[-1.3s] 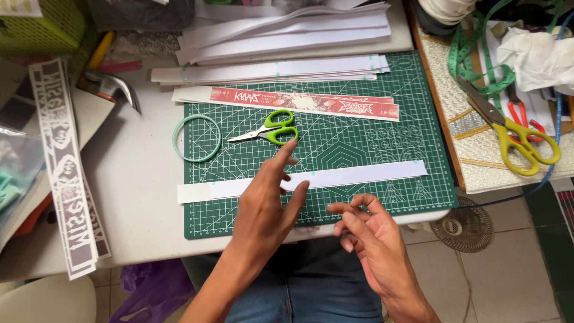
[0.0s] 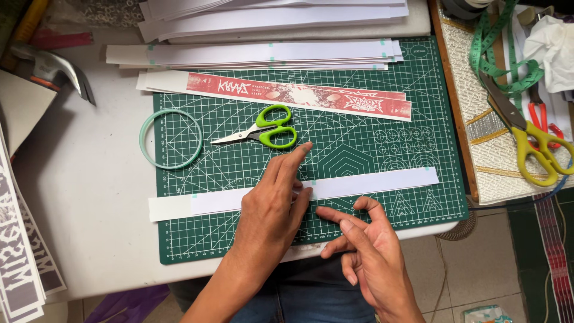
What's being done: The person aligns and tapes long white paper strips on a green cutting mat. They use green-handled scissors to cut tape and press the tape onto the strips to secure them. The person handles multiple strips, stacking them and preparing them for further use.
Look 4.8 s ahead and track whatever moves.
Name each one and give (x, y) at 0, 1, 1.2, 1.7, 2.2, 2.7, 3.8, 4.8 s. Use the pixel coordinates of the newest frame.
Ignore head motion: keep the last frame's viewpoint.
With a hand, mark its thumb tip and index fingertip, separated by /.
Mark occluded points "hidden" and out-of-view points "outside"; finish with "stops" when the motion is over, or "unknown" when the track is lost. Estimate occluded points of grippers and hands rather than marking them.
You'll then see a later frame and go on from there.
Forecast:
small piece of green tape: (316, 209) (317, 203) (317, 202) (318, 199) (317, 199) (317, 198) hidden (305, 203)
small piece of green tape: hidden hidden hidden hidden hidden hidden (276, 181) (435, 224)
left hand: (308, 189)/(307, 144) (313, 194)/(310, 144) (314, 194)/(308, 142) (316, 192)/(307, 139) (316, 193)/(307, 140) (316, 193)/(308, 140) (298, 216)/(285, 165) (382, 230)/(400, 193)
right hand: (348, 219)/(351, 207) (358, 222)/(355, 206) (353, 226)/(351, 202) (338, 214)/(324, 197) (336, 215)/(322, 198) (334, 218)/(321, 197) (354, 204)/(349, 190) (406, 230)/(421, 217)

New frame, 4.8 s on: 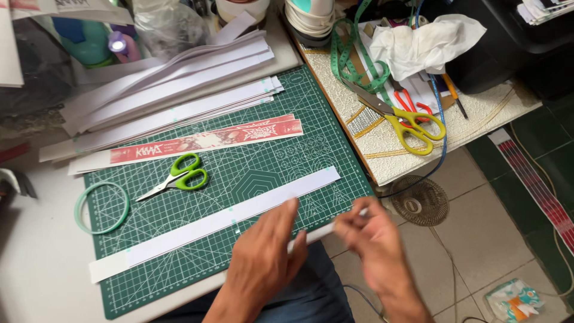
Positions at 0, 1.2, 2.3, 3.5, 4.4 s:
small piece of green tape: (363, 213) (335, 189) (339, 192) hidden hidden
left hand: (304, 232)/(291, 195) (327, 178)/(323, 131) (331, 177)/(325, 133) (329, 175)/(325, 133) (326, 178)/(325, 135)
right hand: (339, 226)/(352, 210) (354, 188)/(363, 183) (368, 192)/(368, 185) (351, 196)/(339, 180) (349, 197)/(338, 178)

